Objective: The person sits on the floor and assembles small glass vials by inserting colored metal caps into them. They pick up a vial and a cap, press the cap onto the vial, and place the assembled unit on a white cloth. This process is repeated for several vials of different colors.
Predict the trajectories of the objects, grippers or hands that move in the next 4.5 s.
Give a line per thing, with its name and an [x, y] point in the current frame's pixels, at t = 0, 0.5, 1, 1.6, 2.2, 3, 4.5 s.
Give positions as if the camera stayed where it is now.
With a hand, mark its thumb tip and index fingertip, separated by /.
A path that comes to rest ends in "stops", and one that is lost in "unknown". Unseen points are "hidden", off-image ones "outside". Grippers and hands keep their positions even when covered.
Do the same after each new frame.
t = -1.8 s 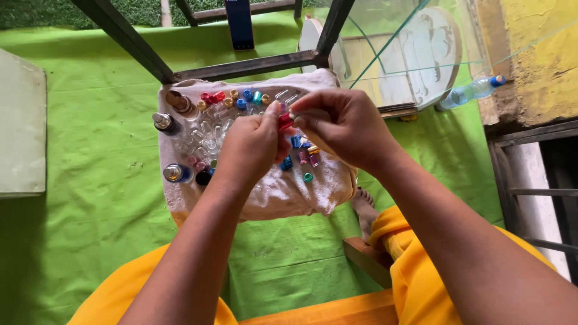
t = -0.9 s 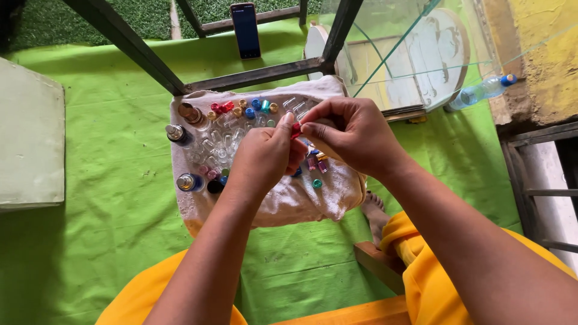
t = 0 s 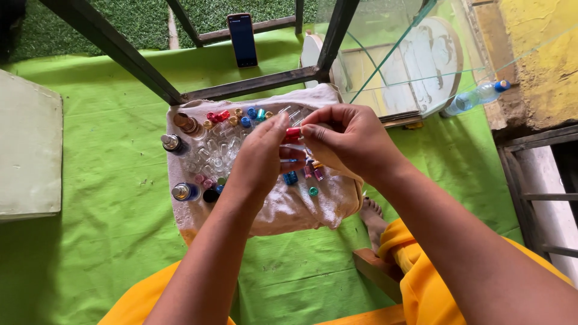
beige wiping rag: [329, 158] [326, 161] [326, 159] [327, 156] [331, 160] [331, 162] [338, 139]
left hand: [285, 117]/[299, 129] [278, 113]/[300, 154] [292, 118]/[296, 146] [288, 121]/[297, 139] [286, 119]/[297, 133] [286, 118]/[299, 135] [306, 145]/[297, 145]
right hand: [301, 132]/[302, 126] [297, 138]/[296, 129] [297, 139]/[297, 131] [297, 145]/[295, 121] [305, 146]/[300, 131] [304, 147]/[300, 131] [331, 124]/[318, 108]

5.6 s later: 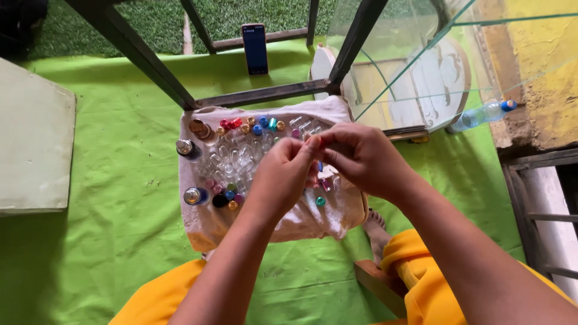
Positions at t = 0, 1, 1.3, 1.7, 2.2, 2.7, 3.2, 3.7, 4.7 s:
red metal cap: [316, 143] [315, 123] [314, 117] [316, 115] [319, 113] [321, 112] [312, 134] [321, 137] hidden
beige wiping rag: [343, 185] [345, 166] [346, 167] [339, 171] [342, 164] [352, 163] [342, 183] [345, 182] [326, 169]
left hand: [319, 138]/[312, 154] [309, 130]/[311, 122] [330, 111]/[339, 115] [309, 103]/[304, 117] [327, 111]/[332, 121] [332, 115]/[335, 108] [298, 116]/[325, 138] [304, 116]/[328, 136] [307, 119]/[306, 111]
right hand: [317, 154]/[310, 148] [320, 130]/[316, 106] [322, 110]/[313, 102] [308, 115]/[309, 114] [325, 107]/[324, 105] [327, 109]/[326, 103] [313, 122]/[309, 121] [318, 117]/[312, 125] [317, 121]/[315, 118]

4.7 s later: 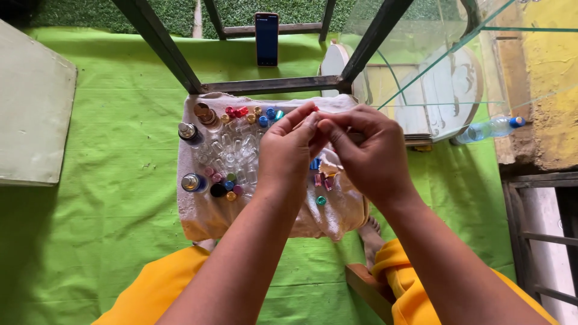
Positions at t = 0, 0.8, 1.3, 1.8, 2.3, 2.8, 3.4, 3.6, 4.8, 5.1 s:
red metal cap: hidden [317, 115] [322, 118] [331, 124] [363, 139] hidden hidden hidden hidden hidden
beige wiping rag: [332, 167] [354, 179] [355, 163] [346, 177] [364, 173] [356, 173] [364, 165] [369, 165] [339, 178] [327, 183]
left hand: [317, 114]/[315, 105] [307, 104]/[320, 114] [321, 108]/[326, 122] [332, 108]/[342, 142] [360, 146]/[359, 139] [307, 100]/[307, 119] [256, 202]/[266, 201] [262, 200]/[263, 199] [298, 113]/[333, 129] [275, 113]/[334, 132]
right hand: [328, 117]/[325, 112] [330, 119]/[334, 113] [348, 100]/[347, 98] [334, 116]/[325, 128] [349, 123]/[330, 110] [342, 121]/[328, 116] [376, 127]/[370, 121] [373, 131]/[364, 118] [329, 131]/[328, 129] [320, 142]/[315, 141]

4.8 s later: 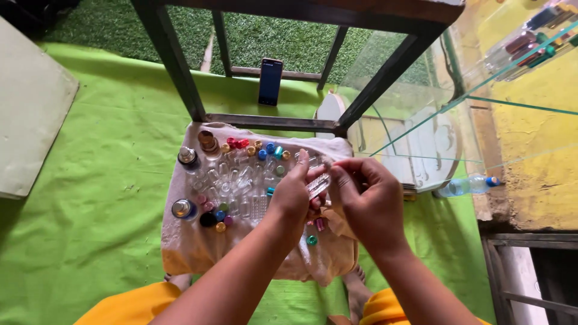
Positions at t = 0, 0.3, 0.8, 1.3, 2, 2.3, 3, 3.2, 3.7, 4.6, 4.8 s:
beige wiping rag: [337, 217] [326, 220] [314, 224] [321, 223] [339, 213] [330, 221] [342, 210] [337, 216] [358, 228] [335, 232] [337, 223]
textured clear glass vial: [318, 185] [310, 187] [306, 188] [301, 189] [315, 198] [319, 195] [339, 188] [333, 187] [343, 192] [321, 184] [316, 193]
left hand: [302, 151]/[332, 169] [280, 148]/[334, 172] [285, 149]/[333, 181] [268, 150]/[324, 183] [321, 176]/[322, 185] [318, 187]/[323, 171] [336, 186]/[329, 209] [328, 196]/[311, 194] [326, 185]/[335, 187] [323, 169]/[338, 165] [294, 158]/[331, 182]
right hand: [331, 170]/[330, 168] [322, 180]/[318, 179] [314, 188]/[310, 187] [311, 191]/[310, 191] [332, 178]/[328, 175] [333, 183]/[320, 174] [348, 167]/[351, 189] [348, 175]/[348, 202] [344, 186]/[361, 208] [315, 197]/[318, 191] [323, 182]/[323, 176]

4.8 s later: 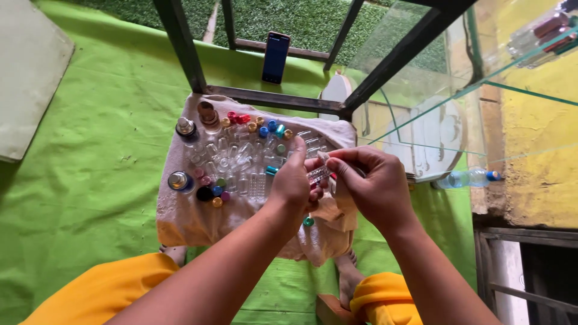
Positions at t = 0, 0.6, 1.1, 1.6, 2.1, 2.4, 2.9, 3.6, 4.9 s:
red metal cap: [315, 186] [303, 192] [300, 182] [294, 186] [293, 188] [293, 189] [298, 183] [291, 156] [305, 171]
beige wiping rag: [336, 206] [333, 213] [331, 206] [328, 211] [332, 218] [352, 210] [353, 210] [351, 211] [353, 216]
textured clear glass vial: [317, 175] [310, 176] [305, 176] [301, 170] [314, 166] [322, 164] [338, 159] [333, 168] [331, 172]
left hand: [297, 137]/[333, 164] [274, 132]/[334, 168] [268, 130]/[328, 164] [267, 135]/[319, 159] [301, 135]/[316, 163] [284, 129]/[321, 167] [293, 135]/[326, 163] [293, 150]/[286, 146] [308, 147]/[310, 176]
right hand: [325, 163]/[325, 157] [322, 179]/[316, 175] [323, 175]/[318, 173] [319, 174]/[314, 173] [317, 186]/[311, 179] [352, 175]/[342, 160] [340, 167]/[335, 165] [339, 178]/[340, 164] [341, 179]/[340, 169]

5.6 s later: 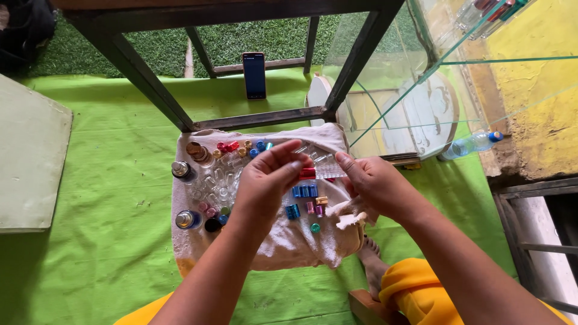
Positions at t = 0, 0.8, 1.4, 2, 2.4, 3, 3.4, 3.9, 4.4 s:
red metal cap: [307, 173] [283, 182] [283, 182] [283, 182] [283, 182] [283, 182] [283, 182] [283, 182] hidden
beige wiping rag: [352, 211] [354, 206] [335, 223] [351, 230] [351, 230] [339, 210] stops
textured clear glass vial: [330, 172] [331, 159] [304, 173] hidden hidden [246, 187] [270, 182] stops
pink-purple metal cap: [231, 223] [231, 223] hidden hidden hidden hidden [302, 192] stops
left hand: [302, 168]/[301, 143] [243, 136]/[248, 128] [294, 158]/[298, 173] [238, 228]/[228, 229] [228, 223]/[225, 217] [268, 212]/[261, 213] [305, 189]/[303, 184] [303, 188]/[300, 189] [307, 187]/[305, 186]
right hand: [338, 159]/[348, 198] [347, 164]/[345, 162] [311, 190]/[309, 171] [324, 220]/[327, 203] [331, 225]/[326, 206] [327, 198]/[321, 196] [323, 187]/[313, 181] [322, 187]/[315, 184] [313, 195]/[313, 189]

